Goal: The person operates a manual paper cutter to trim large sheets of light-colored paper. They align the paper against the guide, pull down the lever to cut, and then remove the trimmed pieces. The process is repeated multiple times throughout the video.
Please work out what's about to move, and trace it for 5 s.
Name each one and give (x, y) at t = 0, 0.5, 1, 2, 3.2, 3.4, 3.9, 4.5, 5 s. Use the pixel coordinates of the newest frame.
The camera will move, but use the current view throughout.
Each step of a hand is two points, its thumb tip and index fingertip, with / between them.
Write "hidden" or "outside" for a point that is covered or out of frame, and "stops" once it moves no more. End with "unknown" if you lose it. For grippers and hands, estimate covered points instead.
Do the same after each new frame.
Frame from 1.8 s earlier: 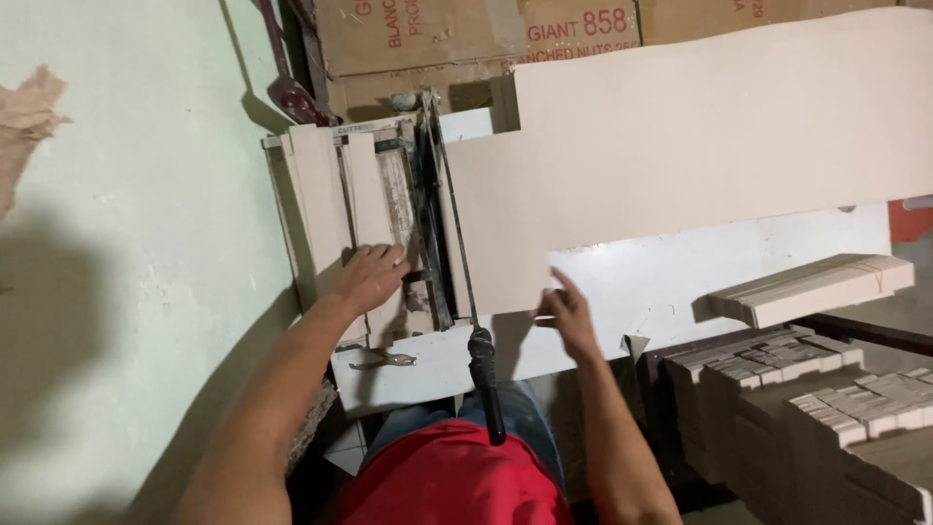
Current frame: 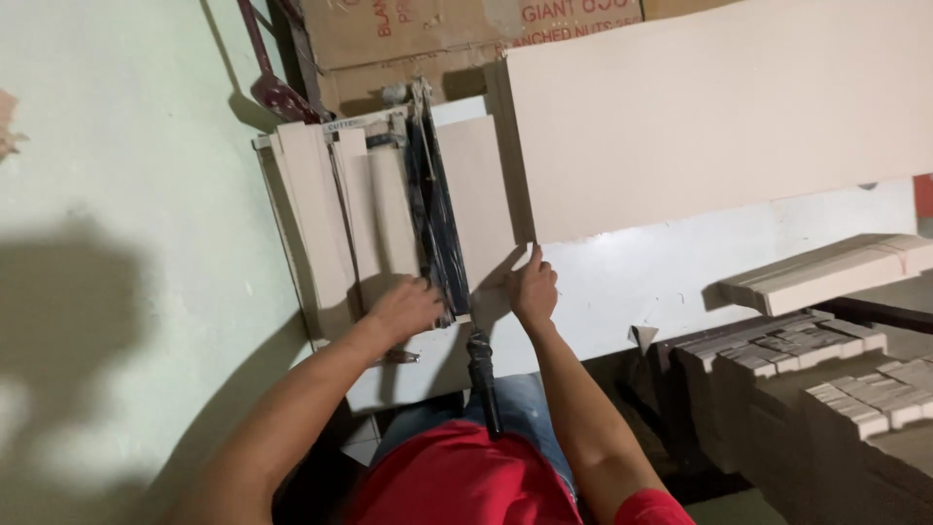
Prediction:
short beige paper sheet: (475, 204) (484, 212) (464, 220) (477, 209) (477, 205) (473, 201) (464, 230) (450, 207) (451, 211)
narrow beige paper strip: (394, 216) (364, 211) (362, 211) (362, 211) hidden hidden hidden hidden hidden
narrow beige paper strip: hidden hidden hidden (433, 198) (372, 230) (365, 222) (358, 210) stops
left hand: (432, 308)/(431, 311) (417, 283)/(418, 259) (448, 268)/(435, 221) (445, 279)/(431, 218) (408, 294)/(408, 291) (391, 286)/(409, 269) (404, 276)/(416, 244) (442, 276)/(428, 221) (445, 276)/(431, 219)
right hand: (507, 275)/(535, 246) (523, 276)/(525, 261) (507, 279)/(511, 264) (473, 361)/(483, 319) (479, 287)/(507, 243) (489, 280)/(510, 243) (488, 272)/(492, 261) (488, 273)/(488, 251) (469, 361)/(482, 320)

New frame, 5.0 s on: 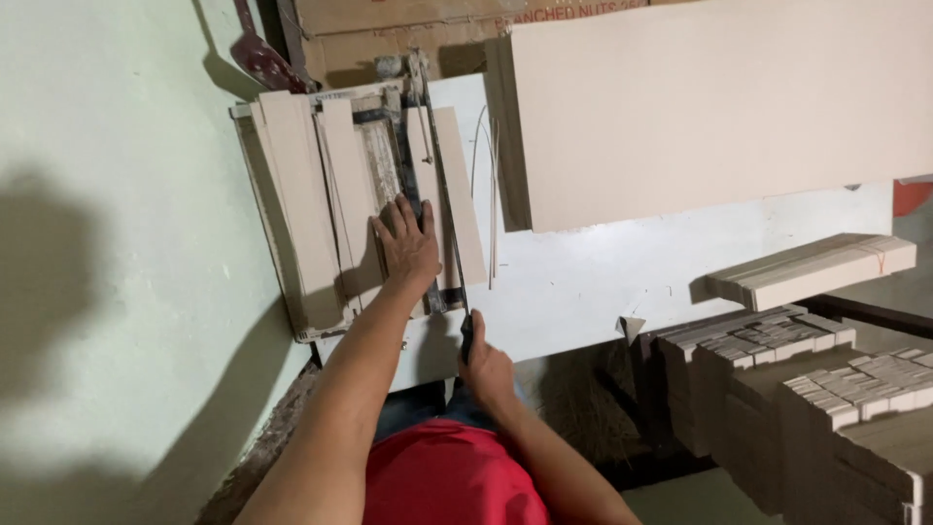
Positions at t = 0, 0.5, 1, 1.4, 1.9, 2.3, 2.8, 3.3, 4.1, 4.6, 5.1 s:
short beige paper sheet: (449, 197) (467, 193) (467, 193) (464, 180) (466, 206) (436, 201) (433, 192) (435, 193) (439, 201) (355, 193) (348, 189)
narrow beige paper strip: hidden (430, 175) (419, 218) (355, 202) (350, 199) (350, 199) (350, 199) (350, 199) (350, 199) hidden hidden
left hand: (439, 265)/(427, 204) (441, 266)/(428, 204) (443, 282)/(432, 292) (391, 277)/(389, 272) (395, 262)/(398, 247) (405, 266)/(413, 251) (434, 258)/(428, 214) (433, 264)/(425, 201) (449, 260)/(452, 229) (380, 276)/(387, 262) (397, 290)/(393, 261)
right hand: (465, 353)/(479, 311) (466, 351)/(483, 309) (484, 260)/(491, 262) (468, 259)/(497, 236) (479, 265)/(487, 262) (460, 251)/(465, 248) (453, 249)/(452, 223) (472, 326)/(483, 291) (463, 380)/(492, 318) (562, 394)/(570, 374) (565, 432)/(571, 419)

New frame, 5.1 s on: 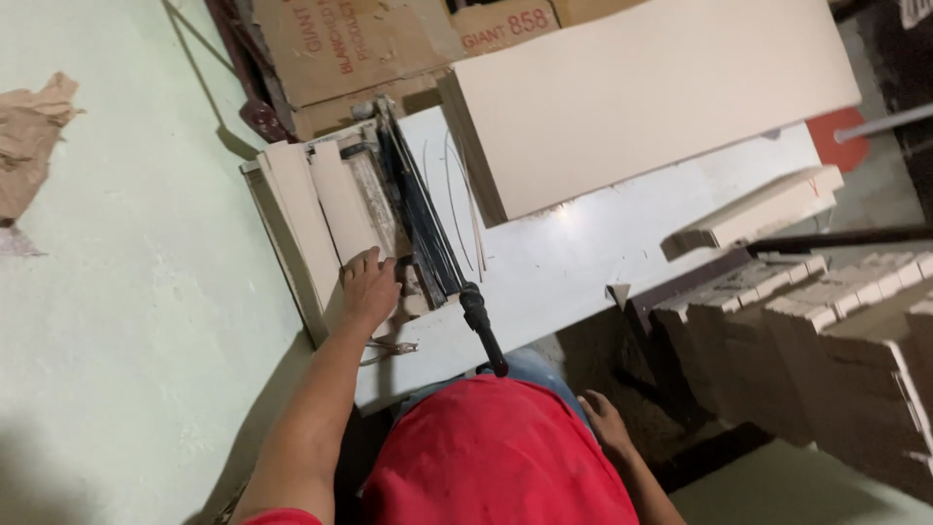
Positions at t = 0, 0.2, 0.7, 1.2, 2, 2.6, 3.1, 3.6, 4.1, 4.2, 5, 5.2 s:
long beige paper sheet: (656, 90) (656, 90) (656, 90) (656, 90) (651, 89) (669, 95) (658, 114) (659, 142) (640, 140) (637, 139) (593, 138) (586, 131)
left hand: (398, 283)/(390, 261) (403, 288)/(395, 267) (529, 210)/(507, 193) (544, 215)/(511, 215) (529, 204)/(513, 210) (550, 227)/(552, 226) (496, 244)/(502, 222) (394, 305)/(390, 298) (414, 318)/(406, 313) (413, 316)/(406, 310) (428, 243)/(411, 195) (422, 245)/(405, 196)
right hand: (580, 400)/(585, 391) (578, 408)/(584, 395) (606, 327)/(610, 320) (635, 345)/(639, 343) (627, 334)/(629, 332) (612, 208)/(612, 219) (611, 227)/(611, 229) (569, 263)/(572, 271) (527, 253)/(534, 264) (521, 250)/(526, 263) (502, 244)/(497, 259) (493, 245)/(497, 268)

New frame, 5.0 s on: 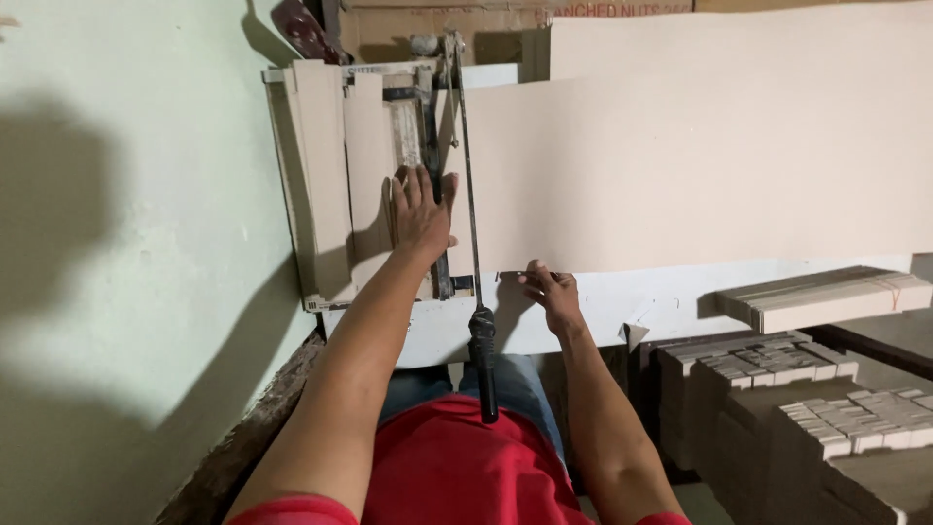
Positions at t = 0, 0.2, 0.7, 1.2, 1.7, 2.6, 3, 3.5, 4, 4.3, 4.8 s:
long beige paper sheet: (685, 175) (683, 169) (707, 166) (707, 166) (695, 170) (692, 182) (690, 177) (690, 176) (698, 173) (698, 173) (717, 186)
narrow beige paper strip: hidden hidden (451, 168) (456, 192) (361, 182) (359, 175) (360, 171) (360, 171) (360, 171) (360, 171) hidden
narrow beige paper strip: hidden hidden hidden hidden hidden hidden hidden hidden (444, 164) (447, 183) (369, 182)
left hand: (455, 238)/(453, 177) (447, 235)/(445, 173) (444, 232)/(444, 174) (457, 221)/(470, 218) (389, 235)/(395, 230) (386, 235)/(388, 208) (442, 234)/(437, 187) (438, 242)/(428, 194) (440, 243)/(439, 182) (462, 245)/(460, 243) (392, 248)/(398, 233)
right hand: (535, 261)/(524, 273) (525, 260)/(520, 281) (471, 338)/(484, 295) (499, 282)/(500, 271) (461, 270)/(461, 252) (539, 266)/(539, 264) (537, 264)/(536, 264) (466, 331)/(479, 289) (459, 339)/(479, 294) (505, 308)/(509, 287) (579, 268)/(581, 283)

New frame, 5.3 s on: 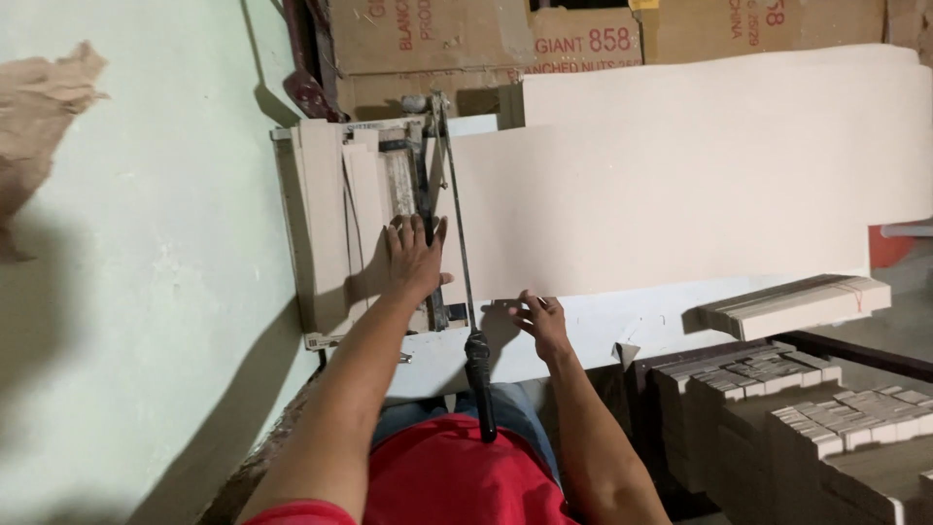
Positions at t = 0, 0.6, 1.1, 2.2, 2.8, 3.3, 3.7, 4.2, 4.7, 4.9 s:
long beige paper sheet: (653, 204) (648, 198) (663, 205) (641, 202) (650, 206) (650, 206) (650, 206) (645, 224) (632, 200) (633, 201)
narrow beige paper strip: hidden hidden (447, 219) (368, 211) (368, 211) (368, 211) (368, 211) hidden hidden hidden
narrow beige paper strip: hidden hidden hidden hidden (441, 203) (441, 204) (419, 229) (370, 217) stops
left hand: (453, 278)/(440, 224) (447, 285)/(437, 224) (452, 241)/(458, 239) (452, 275)/(441, 216) (446, 279)/(438, 218) (446, 277)/(441, 217) (435, 290)/(439, 263) (425, 281)/(424, 262) (451, 291)/(440, 227) (446, 288)/(440, 225)
right hand: (523, 290)/(523, 294) (464, 370)/(479, 328) (493, 332)/(494, 311) (536, 287)/(535, 290) (468, 362)/(480, 323) (460, 372)/(480, 328) (544, 295)/(552, 299) (545, 297)/(546, 303) (516, 295)/(517, 308) (460, 366)/(487, 313)

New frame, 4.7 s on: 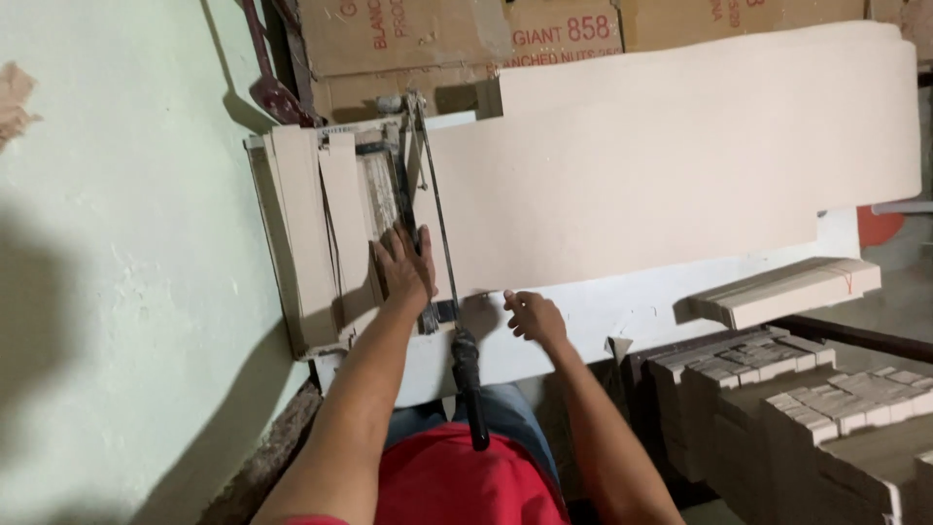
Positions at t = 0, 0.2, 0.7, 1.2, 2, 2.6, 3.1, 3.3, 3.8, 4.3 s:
long beige paper sheet: (615, 194) (616, 194) (628, 197) (636, 198) (611, 197) (621, 196) (624, 208) (623, 218) (601, 232) (597, 203)
narrow beige paper strip: hidden hidden (428, 210) (373, 226) (349, 223) (349, 223) hidden hidden hidden hidden
narrow beige paper strip: hidden hidden hidden hidden hidden (425, 210) (378, 231) (352, 227) stops
left hand: (438, 294)/(423, 229) (433, 291)/(423, 227) (437, 293)/(424, 232) (409, 306)/(406, 312) (438, 290)/(422, 227) (440, 290)/(427, 226) (418, 313)/(418, 311) (387, 304)/(389, 299) (422, 273)/(424, 252) (438, 287)/(424, 228)
right hand: (503, 295)/(505, 308) (446, 373)/(473, 316) (451, 378)/(475, 330) (554, 273)/(559, 287) (497, 302)/(498, 310) (454, 368)/(471, 328) (562, 273)/(572, 287) (568, 285)/(571, 300) (532, 309)/(534, 317) (519, 293)/(519, 305)

